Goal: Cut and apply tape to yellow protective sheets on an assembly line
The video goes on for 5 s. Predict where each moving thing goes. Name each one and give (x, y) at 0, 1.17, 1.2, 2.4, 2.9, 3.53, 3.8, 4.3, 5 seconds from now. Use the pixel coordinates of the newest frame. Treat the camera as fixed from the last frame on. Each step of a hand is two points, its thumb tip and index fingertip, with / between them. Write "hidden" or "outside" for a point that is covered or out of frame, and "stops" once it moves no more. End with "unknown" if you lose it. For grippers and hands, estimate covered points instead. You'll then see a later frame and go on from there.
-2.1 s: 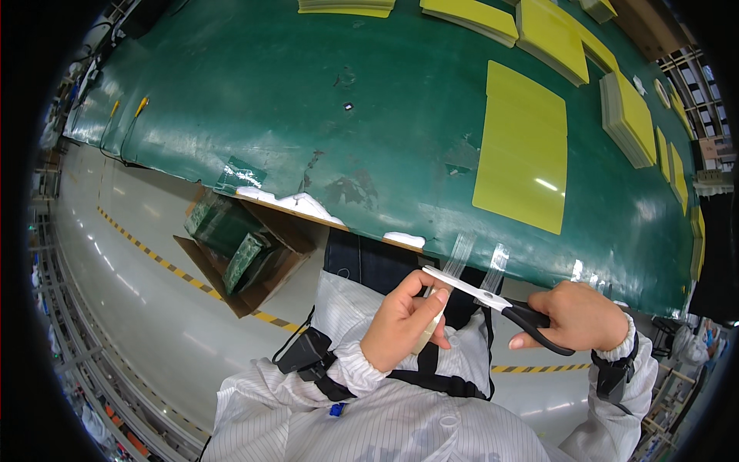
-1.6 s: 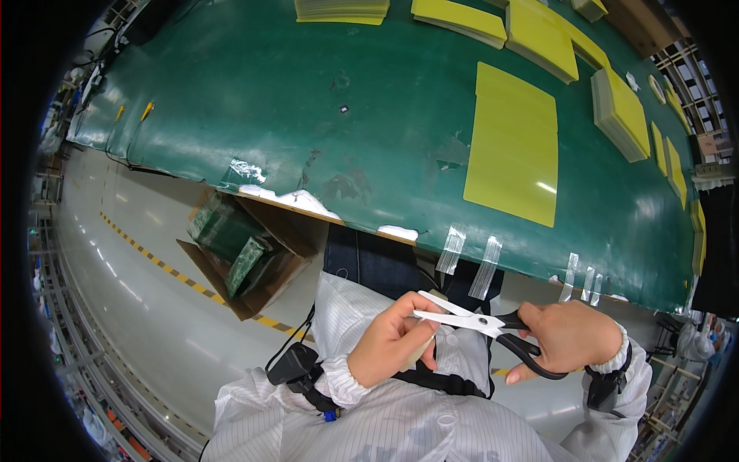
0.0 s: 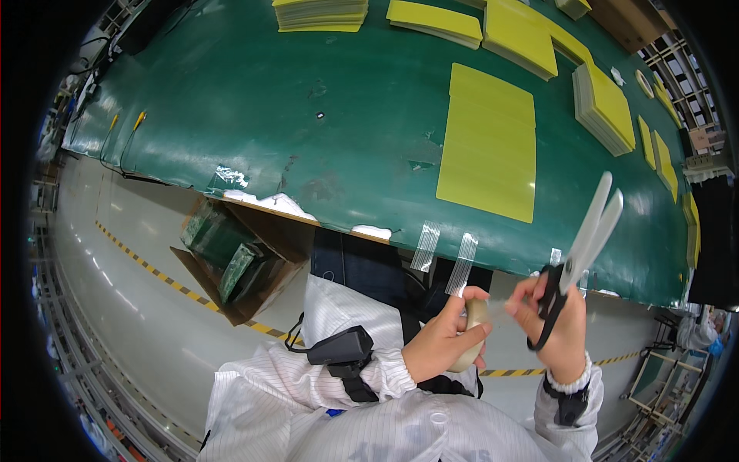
black-handled scissors: (566, 271) (502, 223) (504, 223) (530, 306) (527, 305) (534, 329) (561, 359) (598, 346) (695, 255)
cream tape roll: (471, 333) (475, 330) (475, 329) (462, 337) (461, 335) (463, 346) (488, 347) (537, 387) (588, 286)
left hand: (487, 328)/(485, 303) (485, 327)/(482, 297) (485, 326)/(482, 297) (472, 306)/(473, 306) (472, 306)/(474, 306) (477, 326)/(477, 325) (498, 363)/(500, 361) (523, 397)/(534, 396) (499, 353)/(514, 288)
right hand: (506, 305)/(531, 294) (503, 255)/(524, 229) (503, 254)/(525, 227) (539, 351)/(573, 325) (536, 350)/(572, 325) (546, 373)/(576, 337) (565, 407)/(580, 351) (527, 391)/(540, 371) (627, 282)/(619, 277)

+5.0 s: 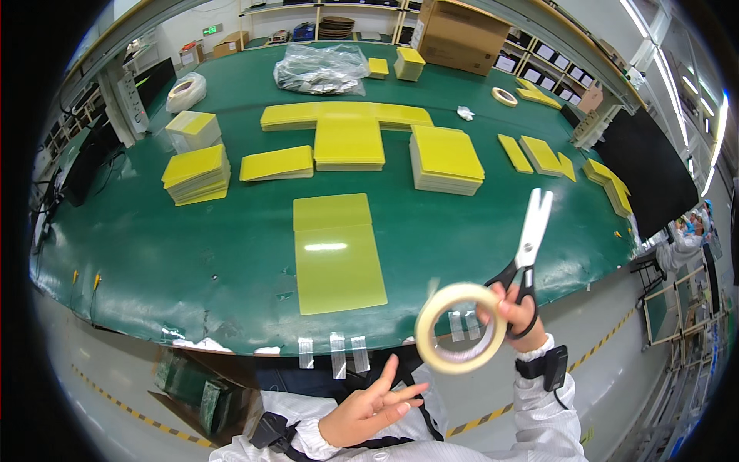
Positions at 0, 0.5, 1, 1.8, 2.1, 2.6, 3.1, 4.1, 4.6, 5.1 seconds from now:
black-handled scissors: (525, 256) (551, 219) (536, 214) stops
cream tape roll: (461, 328) (501, 236) stops
left hand: (400, 408)/(394, 357) (243, 361)/(254, 354) (217, 182)/(226, 177) (295, 228)/(299, 228) (291, 223)/(296, 223) (286, 217)/(291, 217) (288, 220)/(292, 222) (318, 264)/(318, 213) (318, 265)/(319, 224) (318, 265)/(324, 219)
right hand: (499, 306)/(498, 303) (533, 228)/(534, 241) (529, 233)/(540, 231) (536, 257)/(555, 252) (539, 256)/(557, 254) (546, 238)/(546, 238) (409, 248)/(408, 218) (374, 260)/(367, 208) (377, 265)/(368, 220) (378, 266)/(371, 218)

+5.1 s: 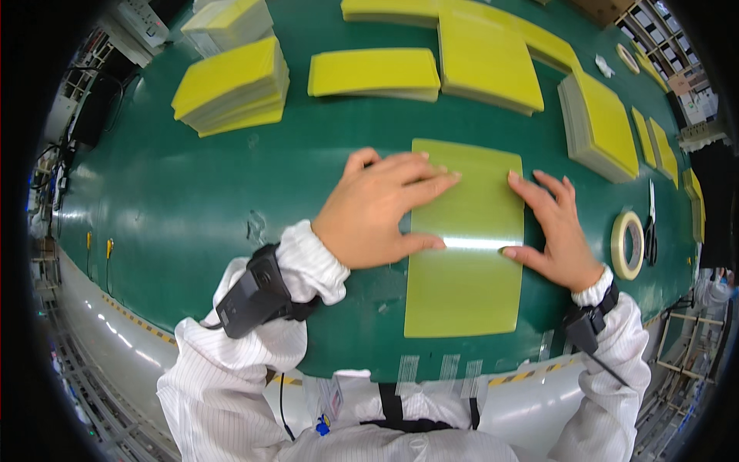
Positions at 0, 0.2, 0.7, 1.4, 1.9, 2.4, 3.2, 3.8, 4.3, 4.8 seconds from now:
long clear tape strip: (448, 373) (448, 373) (448, 373) (454, 366) (461, 363) (469, 358) (489, 351) (474, 376) (483, 294) (474, 228)
left hand: (430, 247)/(451, 177) (431, 244)/(449, 177) (447, 360)/(471, 333) (432, 369)/(482, 322) (432, 368)/(486, 323) (429, 368)/(483, 317) (432, 367)/(486, 310) (476, 324)/(456, 334) (464, 298)/(455, 286) (437, 231)/(425, 230)
right hand: (506, 255)/(513, 185) (507, 250)/(511, 182) (459, 400)/(451, 395) (467, 375)/(477, 370) (478, 366)/(487, 361) (493, 361)/(500, 356) (518, 350)/(523, 347) (504, 396)/(539, 333) (530, 294)/(545, 236) (512, 232)/(504, 218)

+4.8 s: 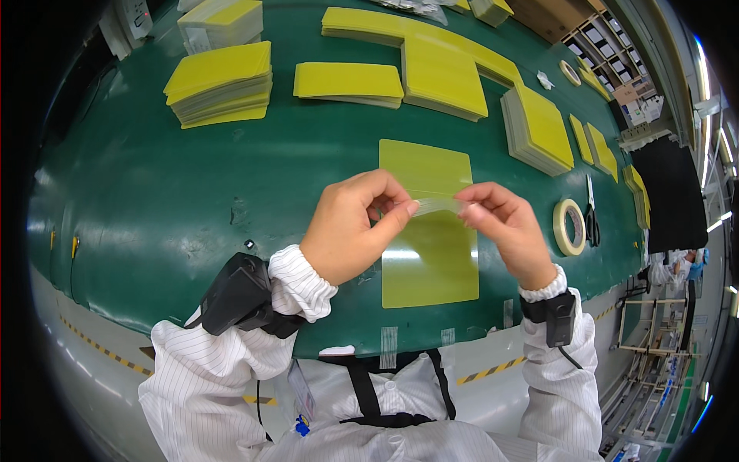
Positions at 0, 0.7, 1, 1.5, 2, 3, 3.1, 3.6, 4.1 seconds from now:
long clear tape strip: (439, 207) (440, 183) (453, 172) (448, 176) (447, 172) (435, 189) (436, 192) (433, 194) (430, 193)
left hand: (410, 209)/(398, 210) (413, 205)/(399, 159) (402, 164)/(390, 157) (421, 176)/(408, 175) (418, 169)/(405, 167) (411, 187)/(398, 190) (412, 190)/(398, 192) (407, 192)/(396, 192) (405, 192)/(392, 191)
right hand: (470, 208)/(461, 200) (486, 191)/(496, 191) (489, 181)/(496, 183) (481, 181)/(476, 179) (478, 172)/(476, 170) (459, 192)/(464, 193) stops

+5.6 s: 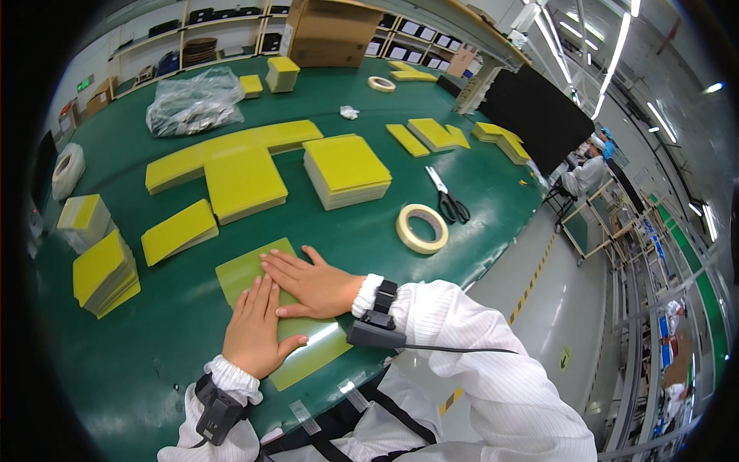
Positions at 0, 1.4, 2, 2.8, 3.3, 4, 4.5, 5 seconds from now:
left hand: (304, 342)/(274, 284) (290, 313)/(263, 290) (285, 310)/(277, 300) (267, 298)/(221, 282) (471, 370)/(488, 349) (483, 284)/(495, 268) (506, 346)/(509, 336) (461, 322)/(465, 314)
right hand: (281, 312)/(269, 265) (273, 260)/(268, 238) (184, 264)/(175, 217) (168, 200)/(169, 185) (209, 266)/(202, 259) (156, 306)/(152, 306) (170, 368)/(163, 370) (202, 375)/(197, 376)

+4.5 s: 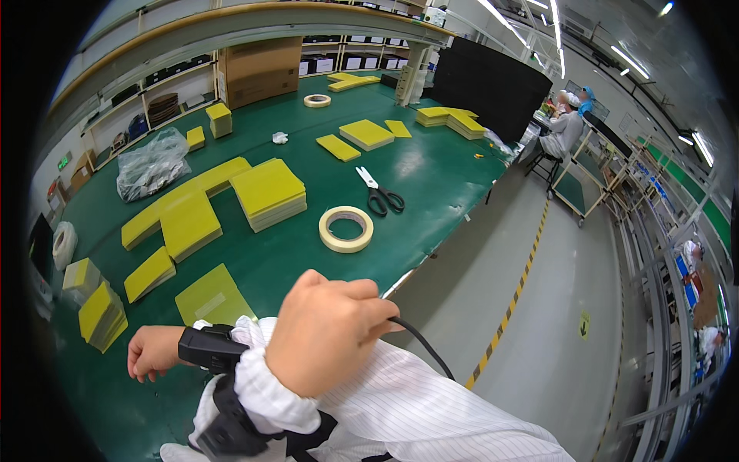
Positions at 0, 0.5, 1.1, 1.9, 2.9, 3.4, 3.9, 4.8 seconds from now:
left hand: (390, 334)/(388, 322) (344, 311)/(346, 303) (316, 365)/(286, 320) (294, 325)/(244, 299) (141, 308)/(141, 309) (132, 310)/(133, 310) (142, 308)/(142, 308) (164, 325)/(157, 311)
right hand: (143, 372)/(139, 375) (169, 379)/(167, 382) (171, 320)/(167, 317) (171, 325)/(163, 317) outside unknown

